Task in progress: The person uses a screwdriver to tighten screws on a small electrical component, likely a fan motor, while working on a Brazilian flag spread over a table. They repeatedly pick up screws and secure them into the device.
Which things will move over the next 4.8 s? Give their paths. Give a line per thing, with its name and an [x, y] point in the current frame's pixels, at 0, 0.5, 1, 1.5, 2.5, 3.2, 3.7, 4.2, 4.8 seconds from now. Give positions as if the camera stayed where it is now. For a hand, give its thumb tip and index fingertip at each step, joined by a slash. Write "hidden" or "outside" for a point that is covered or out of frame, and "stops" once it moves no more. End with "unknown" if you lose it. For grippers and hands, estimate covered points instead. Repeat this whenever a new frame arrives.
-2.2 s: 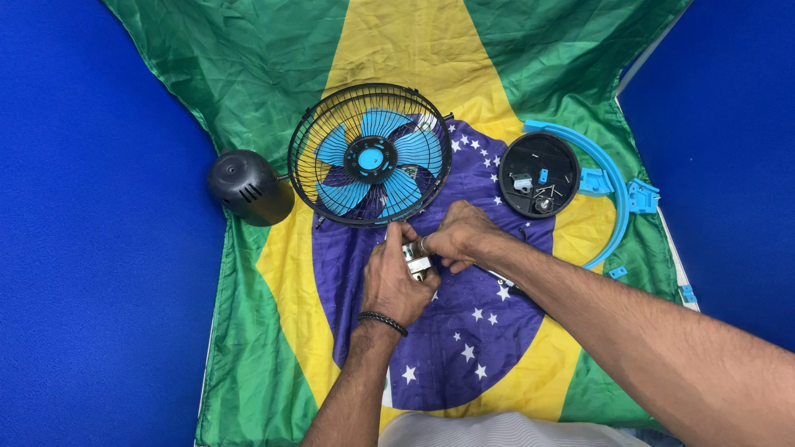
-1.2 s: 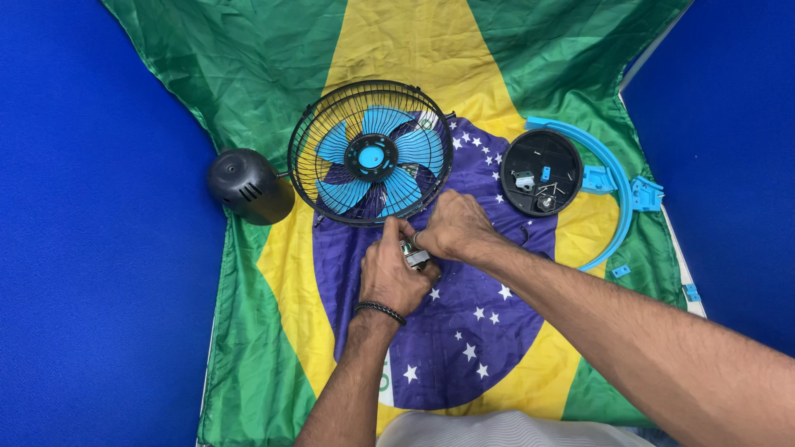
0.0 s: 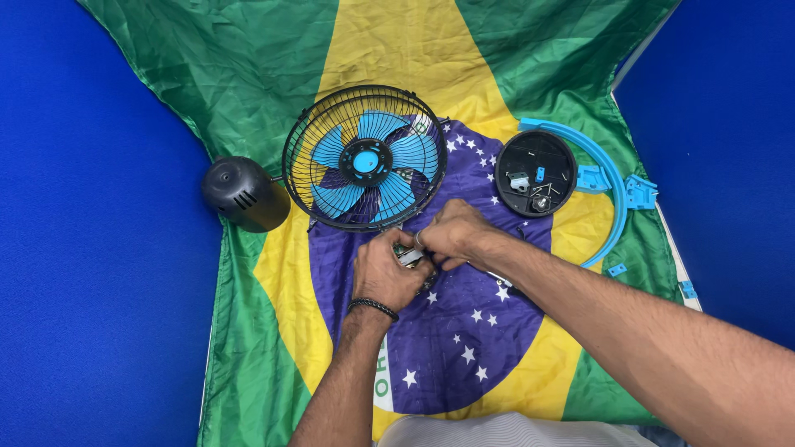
black-handled screwdriver: [507, 281] [511, 282] [521, 284] [531, 291] [429, 347] [429, 347] [429, 347] [447, 355] [508, 299]
left hand: [430, 264]/[413, 248] [424, 258]/[411, 239] [428, 259]/[414, 242] [427, 247]/[413, 241] stops
right hand: [414, 241]/[420, 242] [478, 301]/[489, 277] [523, 284]/[521, 251] [529, 300]/[535, 274] [450, 356]/[473, 342] [442, 319]/[452, 299] [428, 363]/[426, 318] [434, 362]/[438, 335] [508, 315]/[508, 275]

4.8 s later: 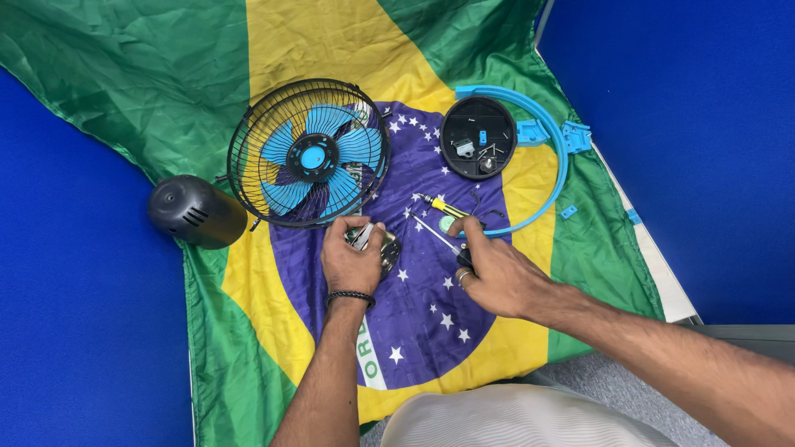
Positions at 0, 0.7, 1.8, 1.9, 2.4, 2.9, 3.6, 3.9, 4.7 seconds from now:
black-handled screwdriver: [465, 257] [442, 259] [441, 269] [443, 268] [445, 265] [442, 258] [444, 268] [441, 270] [441, 260]
right hand: [465, 271]/[460, 235] [445, 276]/[426, 245] [439, 279]/[432, 258] [434, 273]/[441, 260] [446, 277]/[446, 277] [446, 278]/[463, 272] [440, 268]/[441, 288] [447, 287]/[452, 286] [439, 265]/[453, 275]

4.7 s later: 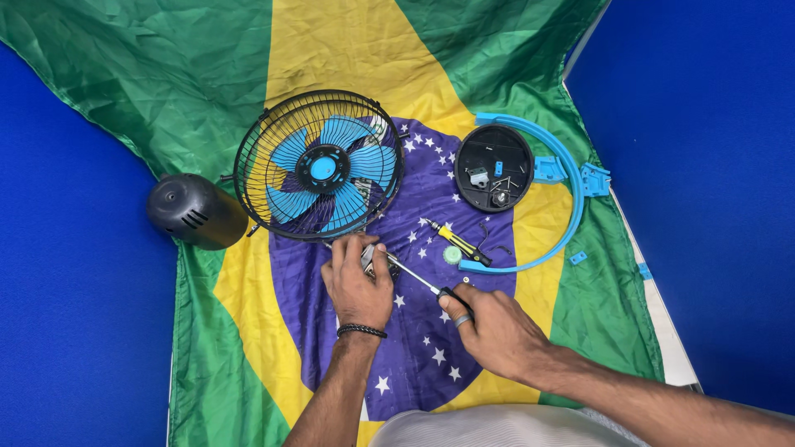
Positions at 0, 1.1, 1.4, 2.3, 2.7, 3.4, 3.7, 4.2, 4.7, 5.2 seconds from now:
small metal fan motor: [376, 262] [379, 261] [375, 261] [374, 265] [376, 264] [377, 272] [377, 279] [377, 283] [389, 288] [403, 291]
black-handled screwdriver: [446, 296] [493, 279] [506, 256] [494, 237] [490, 242] [494, 248] stops
left hand: [379, 248]/[374, 242] [378, 247]/[368, 240] [390, 255]/[372, 244] [392, 285]/[375, 261] [398, 281]/[361, 239] [405, 282]/[362, 262] [395, 287]/[366, 253] [403, 294]/[370, 258] [402, 307]/[380, 251] [409, 304]/[415, 260]
right hand: [443, 301]/[456, 311] [490, 294]/[505, 298] [514, 273]/[517, 256] [511, 261]/[506, 227] [516, 263]/[512, 226] [487, 280]/[482, 247] [469, 295]/[456, 266] [468, 305]/[450, 281] [474, 296]/[456, 273] [480, 287]/[467, 266]

